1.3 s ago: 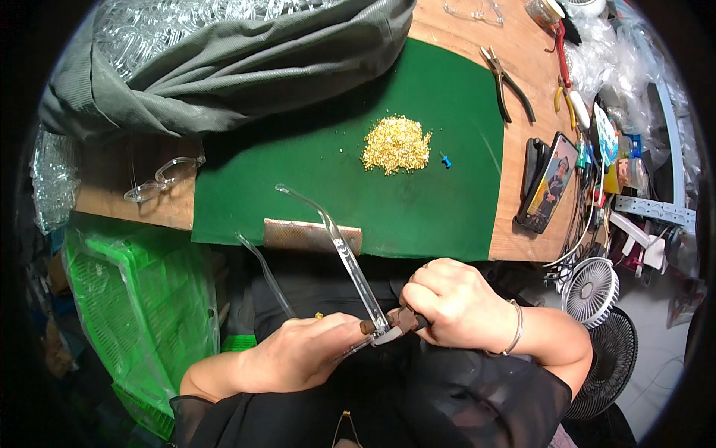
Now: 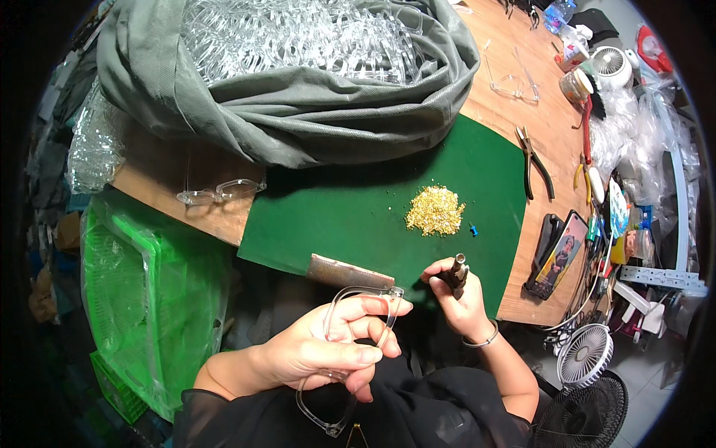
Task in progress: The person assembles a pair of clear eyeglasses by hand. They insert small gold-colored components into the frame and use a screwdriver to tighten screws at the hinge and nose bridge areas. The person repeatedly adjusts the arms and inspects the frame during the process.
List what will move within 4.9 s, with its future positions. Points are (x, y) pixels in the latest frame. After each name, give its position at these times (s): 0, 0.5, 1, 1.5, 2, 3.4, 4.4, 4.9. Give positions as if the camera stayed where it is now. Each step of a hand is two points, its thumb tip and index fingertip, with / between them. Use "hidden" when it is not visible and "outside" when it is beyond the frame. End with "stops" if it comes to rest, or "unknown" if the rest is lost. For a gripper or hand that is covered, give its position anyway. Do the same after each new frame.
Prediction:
clear eyeglass frame: (360, 336) (398, 320) (388, 313) (359, 303) (351, 281) (421, 313) (425, 324) (407, 325)
brown-jawed pliers with dark handles: (456, 278) (432, 331) (419, 335) (402, 350) (454, 244) (474, 357) (485, 359) (430, 343)
left hand: (373, 355)/(403, 302) (383, 367)/(399, 334) (373, 359)/(399, 335) (373, 407)/(381, 313) (382, 356)/(373, 273) (415, 355)/(418, 284) (412, 367)/(425, 299) (400, 363)/(416, 294)
right hand: (429, 279)/(429, 273) (429, 337)/(424, 314) (424, 339)/(425, 318) (414, 339)/(406, 316) (453, 249)/(457, 238) (414, 339)/(422, 325) (422, 348)/(432, 331) (416, 362)/(419, 345)

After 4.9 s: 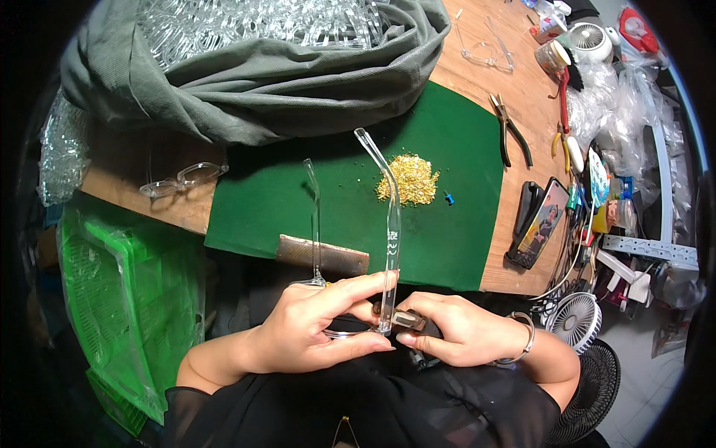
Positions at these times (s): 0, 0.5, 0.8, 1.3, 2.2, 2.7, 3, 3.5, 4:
clear eyeglass frame: (387, 305) (383, 301) (387, 297) (386, 295) (322, 255) (412, 289) (419, 297) (418, 296) (418, 302)
brown-jawed pliers with dark handles: (414, 321) (409, 324) (418, 320) (414, 323) (422, 208) (478, 309) (483, 328) (477, 332) (473, 340)
left hand: (383, 346)/(394, 270) (379, 344)/(385, 269) (380, 343)/(389, 264) (378, 343)/(388, 265) (348, 319)/(338, 264) (405, 327)/(410, 258) (412, 339)/(415, 270) (408, 341)/(412, 272) (409, 344)/(412, 279)
right hand: (401, 343)/(402, 324) (392, 338)/(417, 328) (401, 347)/(402, 338) (399, 343)/(414, 331) (418, 220)/(424, 208) (410, 298)/(425, 291) (416, 318)/(425, 306) (406, 322)/(419, 308) (406, 325)/(419, 315)

